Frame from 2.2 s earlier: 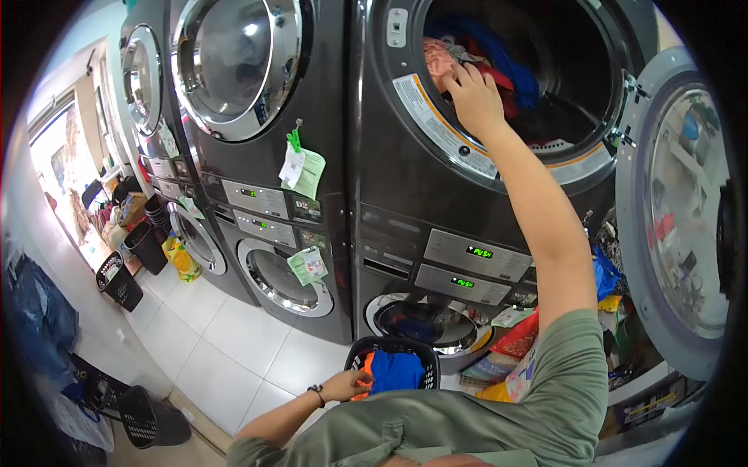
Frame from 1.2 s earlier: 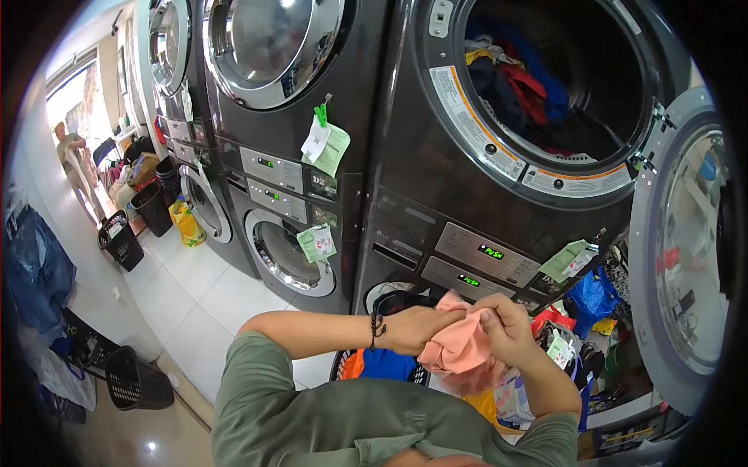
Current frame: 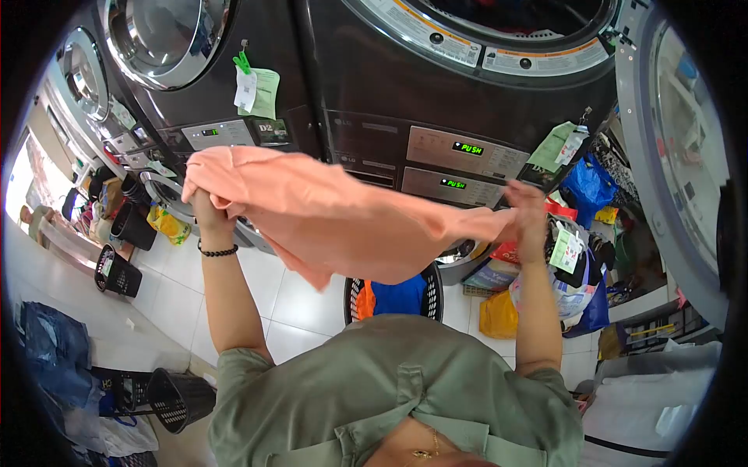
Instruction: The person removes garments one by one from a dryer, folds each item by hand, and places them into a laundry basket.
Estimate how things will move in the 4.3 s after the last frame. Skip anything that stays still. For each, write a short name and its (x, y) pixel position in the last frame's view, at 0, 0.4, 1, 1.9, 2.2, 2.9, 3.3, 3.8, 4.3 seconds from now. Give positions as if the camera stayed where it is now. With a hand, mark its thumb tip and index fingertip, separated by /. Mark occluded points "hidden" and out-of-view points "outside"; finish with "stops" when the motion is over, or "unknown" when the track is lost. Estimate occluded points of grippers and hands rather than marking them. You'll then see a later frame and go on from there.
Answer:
peach garment: (345, 216) (366, 257) (410, 274) (407, 251) (400, 282) (395, 286) stops
red shirt: hidden hidden hidden hidden hidden hidden outside (467, 52) (484, 125)
left hand: (207, 168)/(222, 162) (224, 201)/(237, 195) (311, 231)/(318, 226) (407, 243)/(404, 235) (410, 256)/(414, 248) (370, 316)/(370, 303) (375, 310)/(371, 300) (374, 268)/(368, 244) (445, 244)/(456, 240)
right hand: (506, 209)/(509, 201) (503, 266)/(496, 257) (515, 257)/(515, 244) (442, 251)/(438, 246) (430, 267)/(436, 243) (430, 241)/(428, 233) outside (450, 142)/(449, 132) (425, 291)/(422, 278)

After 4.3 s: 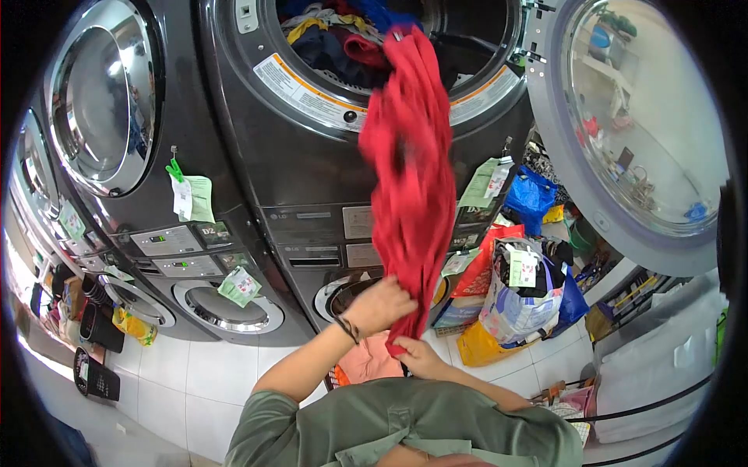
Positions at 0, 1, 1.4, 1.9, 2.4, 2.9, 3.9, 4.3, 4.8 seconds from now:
red shirt: (411, 187) (409, 275) (403, 290) (397, 341) (402, 307) (393, 353) (379, 363) stops
dark red shirt: (363, 50) (363, 50) (363, 50) (363, 50) (363, 50) (363, 50) (363, 50) (374, 109) (426, 173)
black garment: hidden hidden hidden hidden hidden hidden (436, 79) (436, 79) (476, 82)
left hand: (400, 313)/(410, 306) (286, 285)/(295, 271) (278, 231)/(286, 220) (309, 323)/(312, 309) (272, 281)/(278, 278) (390, 334)/(388, 321) (346, 377)/(343, 371) (338, 370)/(334, 363) (415, 237)/(390, 202)
right hand: (394, 358)/(388, 347) (527, 210)/(525, 205) (520, 220)/(513, 216) (480, 312)/(473, 300) (516, 274)/(517, 269) (398, 328)/(400, 306) (364, 94)/(367, 75) (372, 123)/(373, 135) (459, 311)/(445, 326)

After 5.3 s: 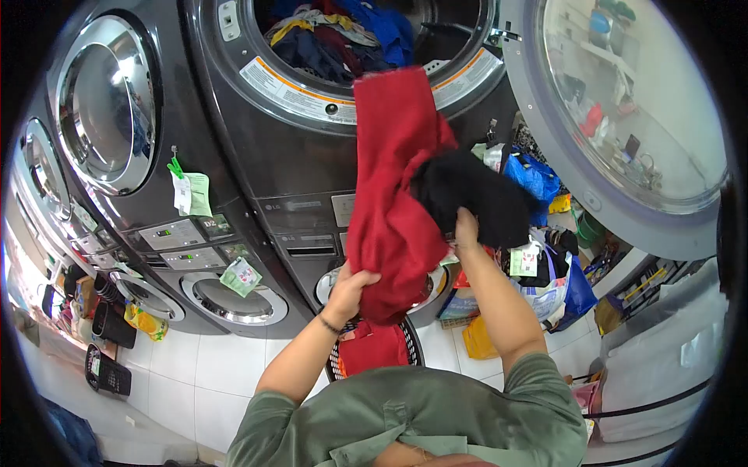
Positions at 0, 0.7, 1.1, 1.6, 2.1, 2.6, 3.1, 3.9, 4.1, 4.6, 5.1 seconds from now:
dark red shirt: (394, 198) (286, 323) (300, 334) (352, 289) (387, 313) (376, 261) (366, 256) (354, 309) (358, 306) (345, 345) (345, 360)
left hand: (376, 275)/(376, 248) (258, 332)/(283, 294) (272, 301)/(294, 280) (353, 300)/(339, 278) (292, 275)/(303, 265) (251, 269)/(260, 252) (245, 252)/(234, 232) (254, 290)/(249, 272) (254, 295)/(253, 277) (273, 278)/(276, 283) (345, 332)/(349, 325)
right hand: (454, 200)/(451, 195) (335, 210)/(335, 190) (336, 309)/(333, 294) (356, 279)/(347, 266) (511, 237)/(503, 230) (465, 249)/(471, 231) (505, 219)/(483, 211) (449, 280)/(454, 276) (470, 275)/(471, 269) (463, 284)/(468, 287) (386, 356)/(386, 338)

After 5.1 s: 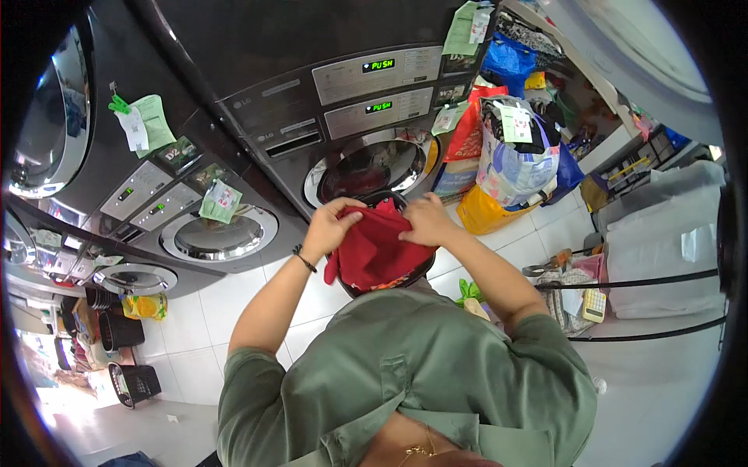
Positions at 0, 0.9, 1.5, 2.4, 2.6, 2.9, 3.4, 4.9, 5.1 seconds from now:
dark red shirt: (376, 245) (423, 202) stops
black garment: hidden hidden outside (377, 155) (348, 156) (329, 163) (340, 178) (398, 177) (401, 180)
left hand: (360, 216)/(362, 208) (369, 245)/(369, 234) (362, 239)/(339, 214) (345, 105)/(341, 87) (297, 107)/(296, 100) (255, 107)/(256, 93) (220, 201)/(207, 191) (261, 134)/(264, 155) (412, 196)/(395, 173)
right hand: (408, 236)/(402, 216) outside (359, 60)/(364, 57) (396, 149)/(402, 107) (408, 136)/(403, 119) (365, 172)/(363, 121) (441, 122)/(433, 112) (490, 98)/(498, 96) (408, 177)/(401, 160)

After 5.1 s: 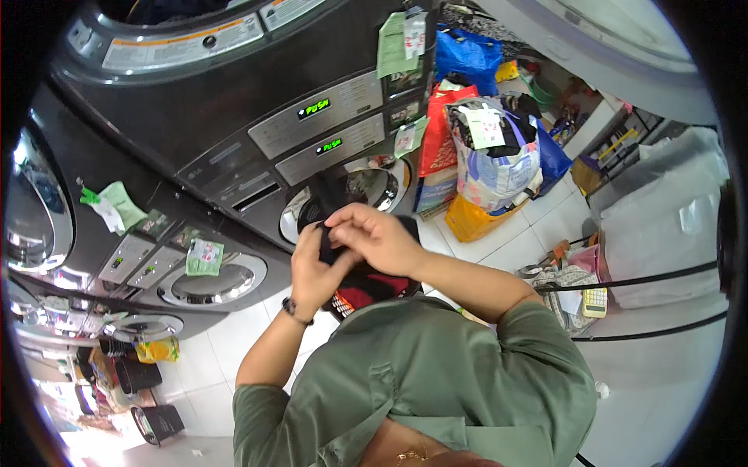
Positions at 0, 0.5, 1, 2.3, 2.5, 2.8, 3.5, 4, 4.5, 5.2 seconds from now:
black garment: (345, 233) (329, 240) (349, 264) hidden hidden hidden hidden hidden hidden hidden
navy garment: hidden hidden hidden (297, 111) (393, 230) (428, 271) (372, 284) (363, 287) (403, 309) (378, 280)
left hand: (353, 252)/(332, 231) (287, 240)/(284, 230) (348, 305)/(341, 295) (298, 193)/(286, 174) (343, 263)/(347, 257) (352, 278)/(357, 275) (181, 253)/(174, 241) (105, 260)/(102, 248) (106, 296)/(108, 277) (247, 271)/(237, 243)
right hand: (339, 239)/(330, 223) (365, 207)/(363, 198) (351, 212)/(338, 199) (329, 266)/(334, 240) (369, 237)/(367, 250) (364, 293)/(375, 257) (418, 298)/(452, 279) (459, 269)/(465, 250) (519, 265)/(507, 247) (454, 249)/(464, 213)

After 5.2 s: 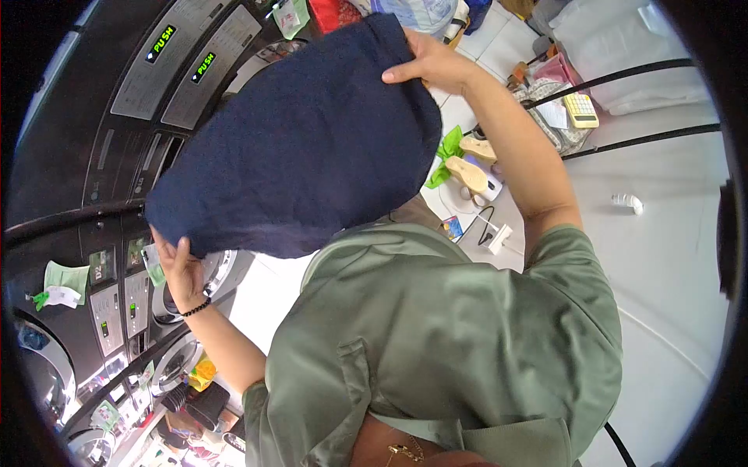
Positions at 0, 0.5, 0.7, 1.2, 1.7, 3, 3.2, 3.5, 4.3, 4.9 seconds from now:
navy garment: (298, 152) (278, 153) (271, 162) (303, 166) (271, 143) (215, 184) stops
maroon garment: hidden hidden hidden hidden hidden (95, 122) (220, 167) (175, 126) (178, 147) (299, 162)
left hand: (175, 240)/(158, 220) (125, 274)/(127, 265) (175, 199)/(174, 196) (255, 162)/(248, 148) (298, 208)/(290, 191) (179, 180)/(99, 229) (194, 140)/(148, 115) (114, 152)/(124, 141) (115, 216)/(117, 198) (244, 190)/(250, 185)
right hand: (381, 73)/(373, 32) outside (298, 76)/(310, 70) (327, 137)/(310, 115) (331, 133)/(318, 135) (172, 213)/(159, 211) (164, 161)/(156, 160) (203, 37)/(188, 43) (203, 33)/(191, 37) (285, 98)/(290, 102)

